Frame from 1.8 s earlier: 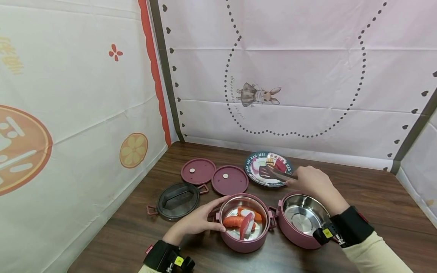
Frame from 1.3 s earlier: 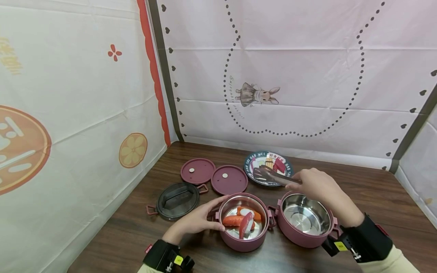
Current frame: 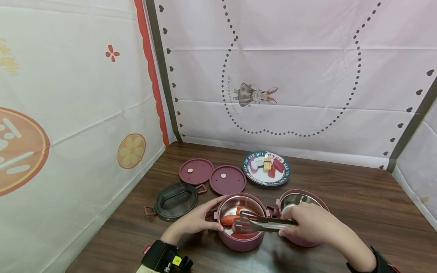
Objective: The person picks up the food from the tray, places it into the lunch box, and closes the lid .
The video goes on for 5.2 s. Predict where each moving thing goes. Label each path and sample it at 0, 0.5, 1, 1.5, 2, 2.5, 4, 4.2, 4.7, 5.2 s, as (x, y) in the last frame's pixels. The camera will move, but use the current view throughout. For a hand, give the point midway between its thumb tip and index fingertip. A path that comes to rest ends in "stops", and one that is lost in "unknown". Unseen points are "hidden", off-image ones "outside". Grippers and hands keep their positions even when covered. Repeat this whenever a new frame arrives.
metal tongs: (265, 224) (268, 219) (270, 219) (269, 222) (271, 220) (285, 210) (292, 213) (293, 212) (302, 208) (320, 204)
small pink toy food: (236, 226) (224, 229) stops
left hand: (217, 208) (218, 208) (217, 208) (217, 208) (217, 208) (217, 208) (217, 208) (216, 207) (225, 202) (251, 200)
right hand: (269, 228) (272, 225) (273, 226) (273, 228) (275, 226) (286, 214) (295, 217) (296, 218) (304, 216) (322, 210)

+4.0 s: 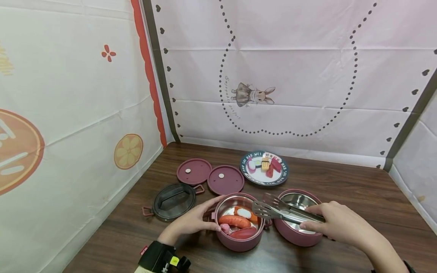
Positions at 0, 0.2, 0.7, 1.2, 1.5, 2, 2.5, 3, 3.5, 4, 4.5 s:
metal tongs: (290, 212) (291, 212) (300, 208) (318, 203) (326, 201) (334, 201) (336, 202) (337, 204) (336, 204) (331, 199) (305, 177)
maroon steel-lined lunch box bowl: (240, 221) (240, 221) (240, 221) (240, 221) (240, 221) (240, 221) (240, 221) (235, 217) (232, 215) (227, 213) (227, 213)
left hand: (215, 208) (214, 207) (223, 202) (248, 200) (268, 202) (286, 204) (286, 211) (284, 211) (279, 209) stops
right hand: (292, 217) (294, 218) (301, 215) (319, 209) (327, 208) (334, 209) (336, 211) (338, 212) (338, 213) (331, 206) (305, 184)

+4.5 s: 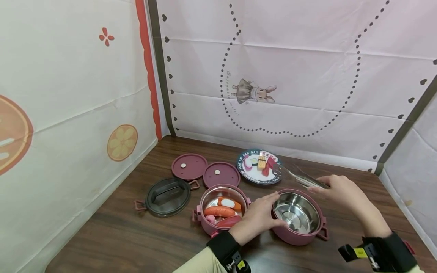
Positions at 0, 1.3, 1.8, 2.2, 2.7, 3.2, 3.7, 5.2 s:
metal tongs: (302, 177) (283, 174) (286, 172) (300, 173) (329, 197) (339, 217) (331, 206) (285, 157)
red toy food wedge: (266, 171) (268, 170) (271, 164) (273, 162) (294, 176) (299, 204) (292, 223) (292, 223)
right hand: (303, 184) (282, 182) (287, 182) (299, 182) (328, 205) (340, 226) (329, 213) (286, 166)

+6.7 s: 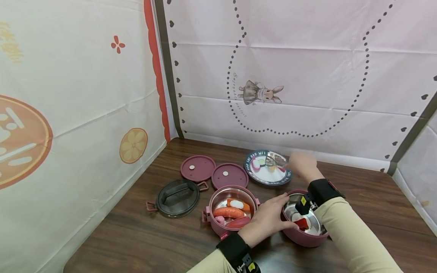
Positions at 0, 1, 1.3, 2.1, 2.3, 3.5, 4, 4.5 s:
metal tongs: (279, 161) (288, 160) (296, 158) (335, 185) (340, 192) (335, 192) (325, 176) (317, 168)
yellow egg sushi toy: (270, 163) (276, 160) (285, 157) (310, 179) (314, 188) (312, 220) stops
right hand: (279, 171) (287, 170) (298, 169) (342, 197) (345, 203) (340, 203) (325, 186) (312, 177)

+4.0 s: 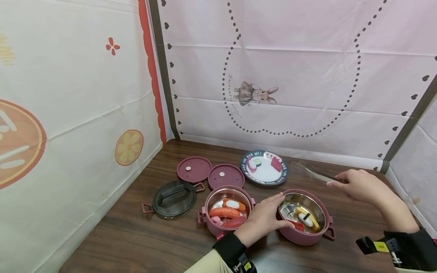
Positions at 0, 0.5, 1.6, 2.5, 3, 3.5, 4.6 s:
metal tongs: (320, 175) (311, 167) (290, 163) (287, 167) (294, 167) (311, 170) (327, 210)
dark red toy meat slice: (277, 164) (277, 164) (277, 164) (275, 165) (280, 163) (289, 163) (298, 199)
right hand: (320, 185) (307, 176) (290, 174) (287, 176) (294, 176) (311, 182) (332, 218)

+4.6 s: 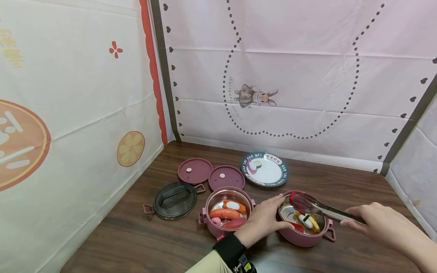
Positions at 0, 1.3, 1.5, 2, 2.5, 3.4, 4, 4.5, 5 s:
metal tongs: (326, 211) (310, 186) (301, 179) (279, 166) (269, 160) (260, 159) (260, 160) (260, 162) (262, 166)
dark red toy meat slice: (298, 200) (287, 218) stops
right hand: (331, 219) (311, 192) (303, 185) (280, 174) (269, 166) (261, 166) (259, 165) (260, 165) (263, 171)

